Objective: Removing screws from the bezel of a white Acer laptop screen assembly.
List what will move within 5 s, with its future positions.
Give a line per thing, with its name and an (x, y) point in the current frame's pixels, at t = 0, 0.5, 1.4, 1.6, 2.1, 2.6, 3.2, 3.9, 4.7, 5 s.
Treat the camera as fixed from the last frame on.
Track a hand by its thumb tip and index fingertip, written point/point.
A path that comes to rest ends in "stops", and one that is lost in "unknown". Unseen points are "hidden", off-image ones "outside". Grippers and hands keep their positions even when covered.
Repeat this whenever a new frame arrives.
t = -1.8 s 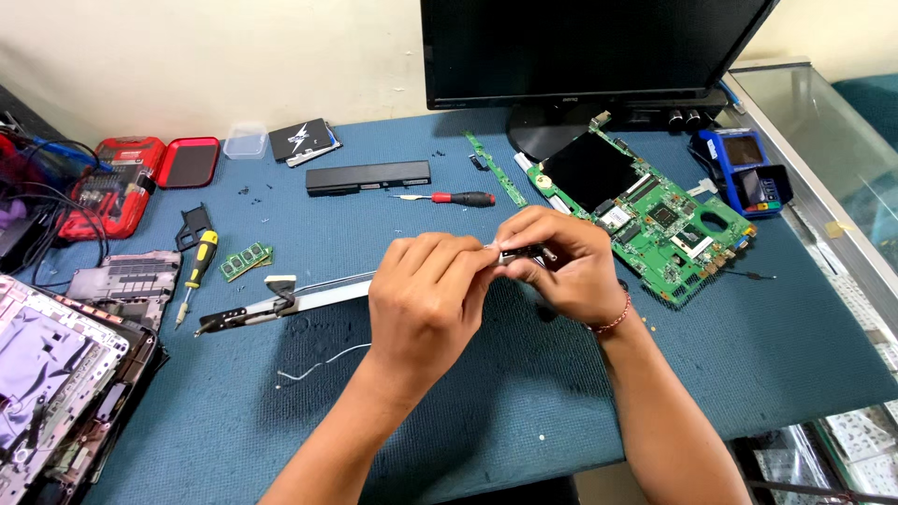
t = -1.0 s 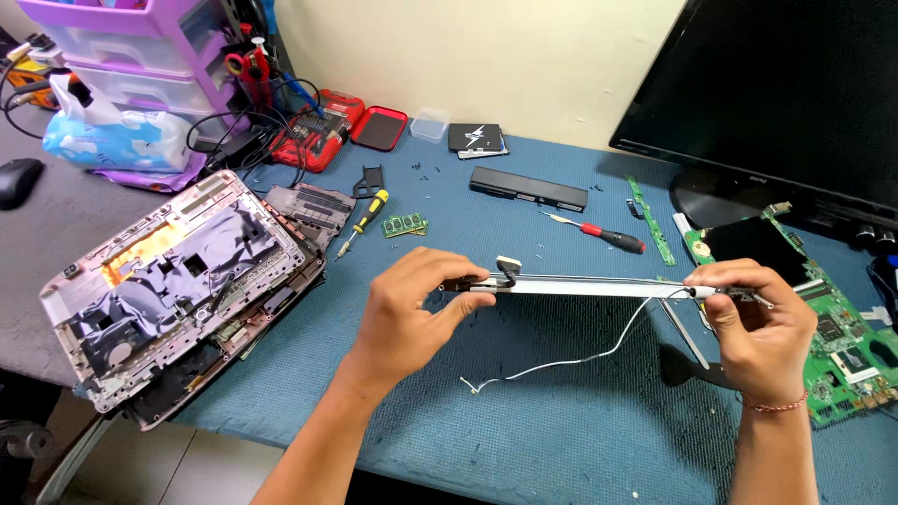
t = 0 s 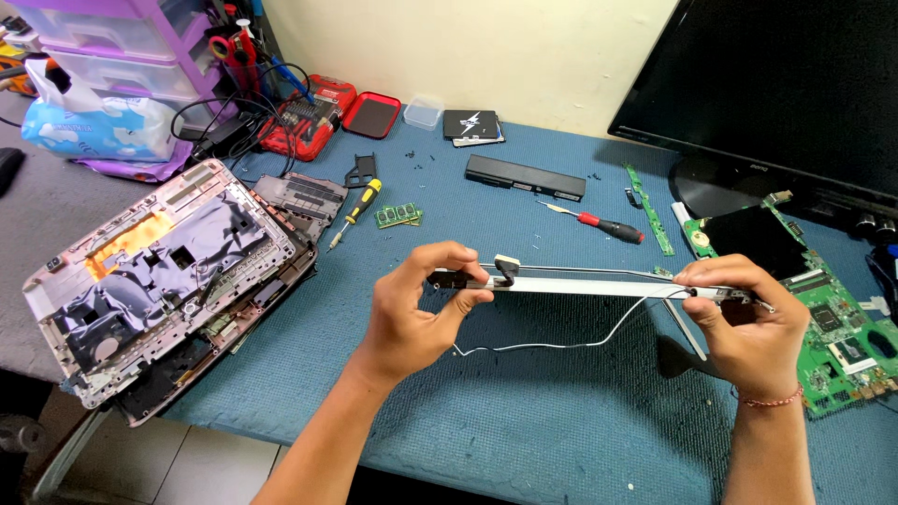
white Acer laptop screen assembly: (596, 285) (598, 280) (598, 288) (536, 285) (550, 284) (554, 280) (576, 275) (575, 275) (572, 282) (555, 328)
left hand: (483, 287)/(468, 259) (480, 274)/(492, 272) (447, 276)/(441, 277) (436, 291)/(439, 282) (523, 302)/(535, 303) (591, 319)/(599, 310) (602, 308)/(623, 303) (655, 311)/(664, 313) (645, 327)/(660, 321) (525, 432)/(542, 415)
right hand: (687, 300)/(693, 286) (666, 332)/(731, 314) (511, 284)/(517, 285) (560, 295)/(549, 295) (587, 317)/(594, 311) (595, 388)/(638, 302) (664, 325)/(671, 324) (667, 325)/(683, 317) (686, 335)/(686, 338) (654, 412)/(647, 404)

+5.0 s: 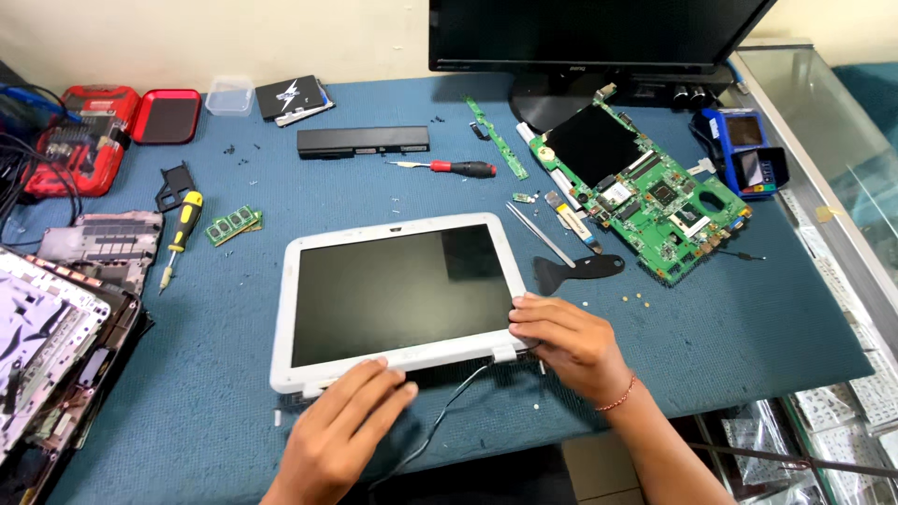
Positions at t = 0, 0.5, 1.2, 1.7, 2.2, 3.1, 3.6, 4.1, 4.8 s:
red and black screwdriver: (448, 167) (448, 167) (448, 167) (448, 167) (448, 167) (486, 126) (473, 133) (459, 150) (409, 223)
left hand: (389, 413)/(408, 387) (293, 386)/(298, 357) (311, 282)/(312, 257) (372, 248)/(373, 238) (371, 253)/(370, 234) (377, 261)/(368, 235) (372, 259)/(365, 235) (359, 246)/(356, 225) (312, 220)/(313, 213)
right hand: (520, 337)/(512, 332) (538, 349)/(497, 332) (529, 269)/(496, 246) (446, 236)/(418, 234) (460, 213)/(436, 202) (510, 150)/(508, 133) (501, 155)/(497, 141) (494, 162)/(488, 158) (446, 211)/(442, 233)

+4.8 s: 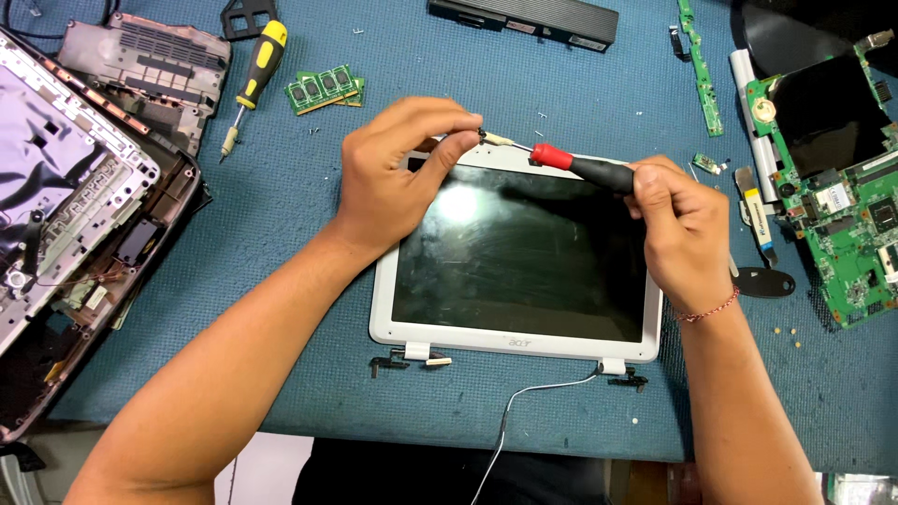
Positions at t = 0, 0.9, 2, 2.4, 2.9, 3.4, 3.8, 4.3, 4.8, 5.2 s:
red and black screwdriver: (564, 160) (593, 150) (581, 166) (712, 127) (775, 150) (753, 142) (811, 109) (807, 111) (797, 118) (778, 117)
left hand: (474, 136)/(477, 126) (442, 109)/(441, 106) (466, 140)/(468, 113) (505, 184)/(498, 116) (504, 203)/(496, 169) (545, 219)/(563, 174) outside/(890, 126) outside (844, 91)/outside (810, 106)/outside
right hand: (643, 169)/(614, 195) (640, 169)/(625, 156) (626, 184)/(623, 165) (779, 147)/(773, 113) (844, 138)/(835, 118) (792, 114)/(803, 110) (764, 120)/(793, 125) (746, 159)/(793, 133) (737, 145)/(770, 165) (731, 142)/(738, 145)

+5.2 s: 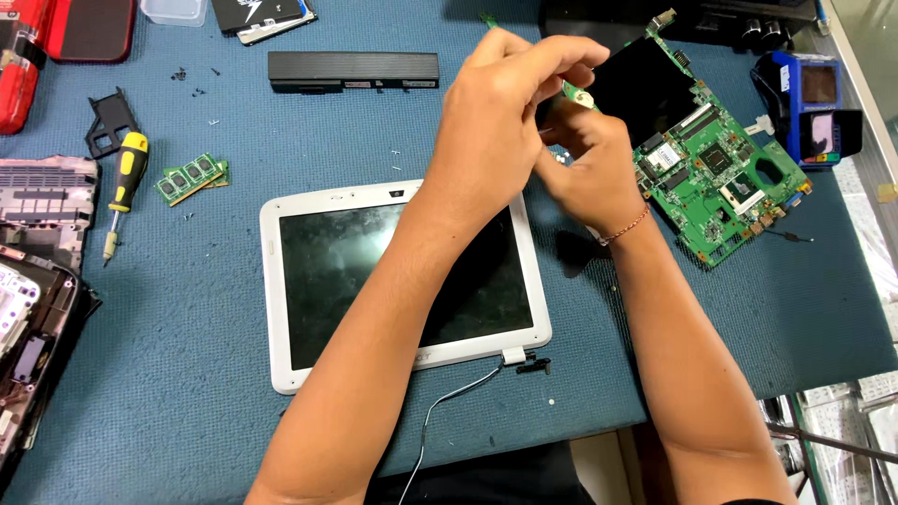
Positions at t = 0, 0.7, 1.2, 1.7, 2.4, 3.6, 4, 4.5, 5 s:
red and black screwdriver: (544, 109) (547, 91) (544, 103) (593, 94) (609, 81) (617, 82) (616, 89) (673, 68) (672, 70)
left hand: (539, 98)/(601, 57) (581, 96)/(596, 5) (552, 88)/(593, 50) (491, 131)/(531, 126) (532, 122)/(536, 116) (534, 119)/(533, 116) (533, 109)/(519, 105) (541, 90)/(536, 72) (547, 94)/(539, 63)
right hand: (524, 137)/(529, 138) (521, 137)/(543, 127) (531, 138)/(535, 129) (598, 73)/(613, 72) (625, 57)/(649, 56) (634, 64)/(664, 57) (615, 82)/(644, 74) (698, 58)/(708, 52) (701, 61)/(707, 54)

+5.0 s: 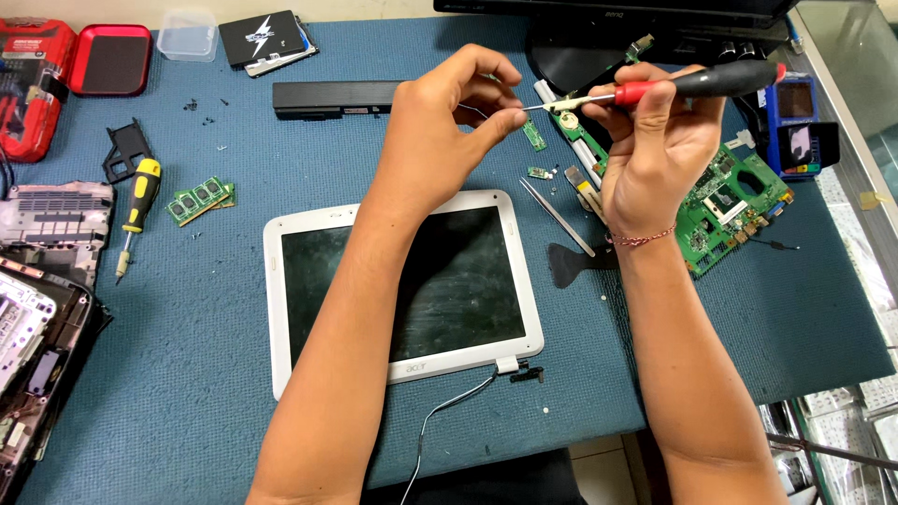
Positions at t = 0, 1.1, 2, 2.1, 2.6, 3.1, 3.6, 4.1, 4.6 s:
red and black screwdriver: (638, 93) (283, 361) (273, 394) (284, 395) (214, 433) (213, 430) (216, 431) (206, 430) (214, 448)
left hand: (524, 117)/(514, 90) (307, 242)/(292, 221) (236, 479)/(202, 419) (222, 488)/(200, 438) outside/(159, 428) outside/(142, 430) (160, 446)/(143, 413) (167, 467)/(146, 413) (194, 453)/(164, 447)
right hand: (662, 84)/(670, 78) (276, 376)/(287, 341) (288, 393)/(297, 381) (316, 376)/(305, 373) (238, 452)/(260, 404) (267, 406)/(292, 410) (243, 425)/(248, 409) (233, 426)/(218, 386) (239, 437)/(264, 428)

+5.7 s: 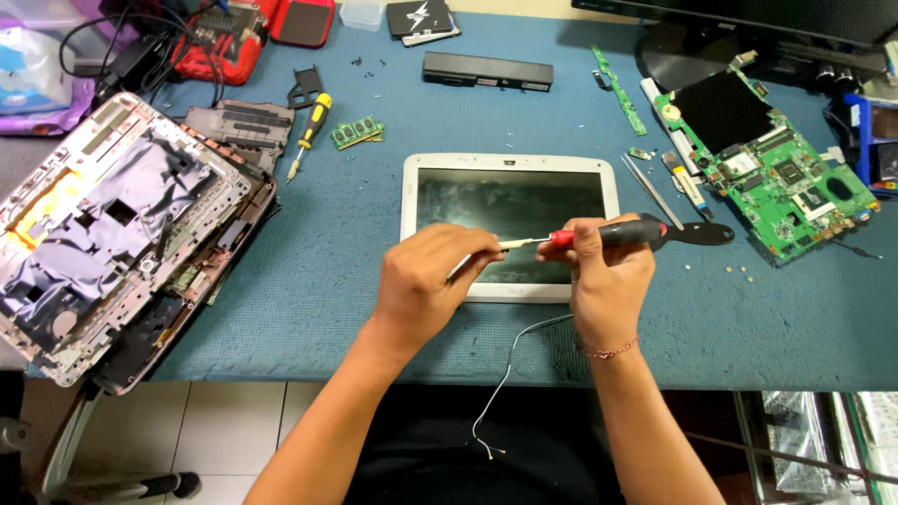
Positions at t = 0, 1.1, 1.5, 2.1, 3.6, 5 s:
red and black screwdriver: (570, 238) (684, 252) (699, 259) (706, 258) (686, 270) (680, 268)
left hand: (496, 249)/(501, 251) (576, 235)/(575, 213) (584, 232)/(580, 212) (596, 240)/(590, 212) (589, 298)/(587, 295) (734, 286)/(744, 214)
right hand: (583, 217)/(582, 239) (714, 243)/(716, 251) (724, 262)/(729, 257) (739, 259)/(746, 256) (679, 272)/(714, 249) (660, 278)/(666, 286)

